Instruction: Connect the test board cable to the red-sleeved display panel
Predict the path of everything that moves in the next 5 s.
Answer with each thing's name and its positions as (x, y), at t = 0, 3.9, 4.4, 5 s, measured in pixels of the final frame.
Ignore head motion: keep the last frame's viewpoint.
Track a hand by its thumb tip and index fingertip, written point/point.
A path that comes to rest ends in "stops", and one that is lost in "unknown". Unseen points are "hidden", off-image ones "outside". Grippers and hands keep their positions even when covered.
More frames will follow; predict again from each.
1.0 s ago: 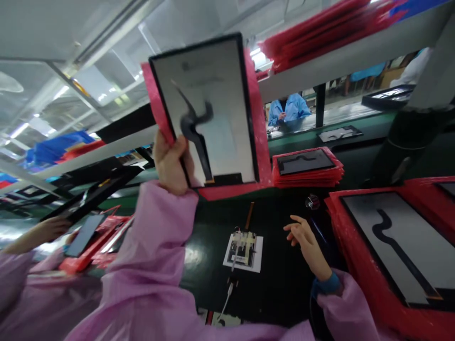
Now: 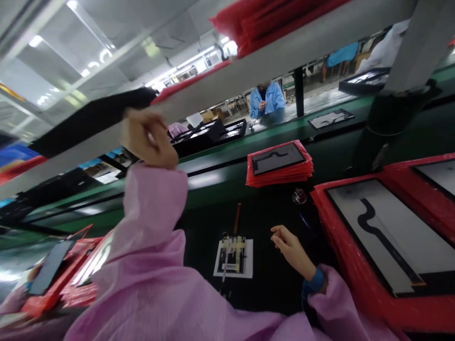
stack of red-sleeved display panels: (278, 160) (245, 179) (395, 263) (400, 251)
left hand: (154, 113)/(167, 115) (214, 188)/(217, 184) (313, 248)/(316, 239) (352, 280)/(331, 248)
right hand: (273, 236)/(270, 233) (285, 171)/(283, 171) unknown

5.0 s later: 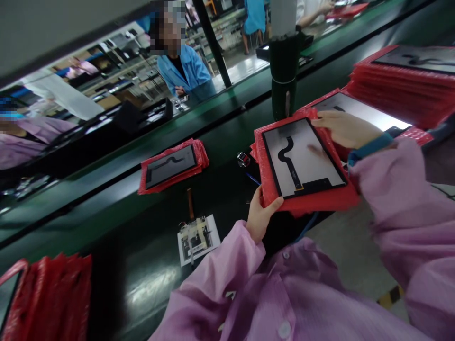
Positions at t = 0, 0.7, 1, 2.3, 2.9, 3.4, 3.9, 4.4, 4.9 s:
stack of red-sleeved display panels: (302, 161) (313, 155) (314, 151) (302, 156) stops
red-sleeved display panel: hidden hidden hidden (305, 149) (289, 168) (240, 211) (233, 211) (234, 208) (235, 206)
left hand: (284, 196)/(271, 185) (299, 188)/(290, 177) (304, 184)/(298, 174) (298, 177)/(294, 182) (276, 189)/(275, 190) (229, 233)/(226, 236) (226, 241)/(224, 238) (230, 237)/(225, 229) (230, 239)/(216, 231)
right hand: (326, 129)/(318, 115) (343, 181)/(344, 150) (350, 169)/(352, 141) (316, 196)/(316, 187) (285, 219)/(282, 214) (259, 213)/(256, 210) (253, 204)/(247, 204) (256, 198)/(250, 196) (255, 205)/(253, 198)

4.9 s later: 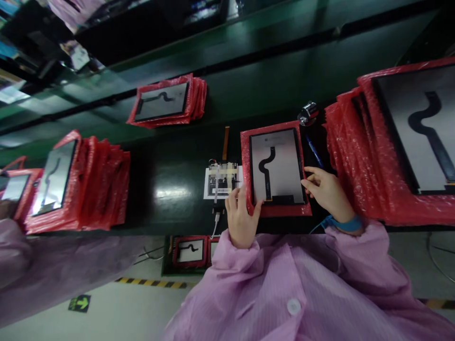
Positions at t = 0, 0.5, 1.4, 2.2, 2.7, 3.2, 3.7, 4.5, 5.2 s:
blue pen: (314, 152) (317, 153) hidden (293, 198) (304, 210) (307, 222) (318, 154) (301, 158) (301, 158)
orange test board ribbon cable: (225, 143) (225, 143) (225, 143) (225, 143) (225, 143) (225, 143) (225, 143) (224, 154) (217, 135)
left hand: (260, 199)/(248, 184) (262, 205)/(257, 194) (254, 212)/(261, 213) (259, 204)/(259, 200) (273, 222)/(277, 213) (277, 233)/(285, 232) (222, 201)/(224, 187) (225, 147)/(224, 135) (221, 132)/(224, 139)
right hand: (302, 179)/(300, 169) (319, 171)/(320, 169) unknown

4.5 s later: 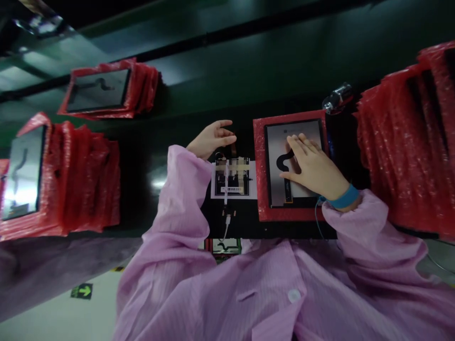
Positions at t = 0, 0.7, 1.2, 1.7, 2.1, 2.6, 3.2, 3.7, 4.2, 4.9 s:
orange test board ribbon cable: (233, 147) (228, 123) (235, 131) (246, 137) (253, 149) (257, 161) (257, 164) stops
left hand: (235, 139)/(233, 123) (235, 121)/(237, 129) (244, 131)/(248, 146) (252, 138)/(248, 149) (252, 148)/(257, 153) (257, 161)/(253, 165) (258, 162)/(254, 167) (259, 164)/(254, 167) (259, 166)/(258, 169) (260, 168)/(257, 169)
right hand: (280, 173)/(286, 137) (282, 157)/(283, 130) (269, 166)/(275, 173) (267, 171)/(273, 176) (270, 169)/(275, 175) (267, 166)/(270, 172) (267, 167)/(269, 171) (265, 168)/(269, 172) (265, 167)/(267, 172) (262, 171)/(261, 173)

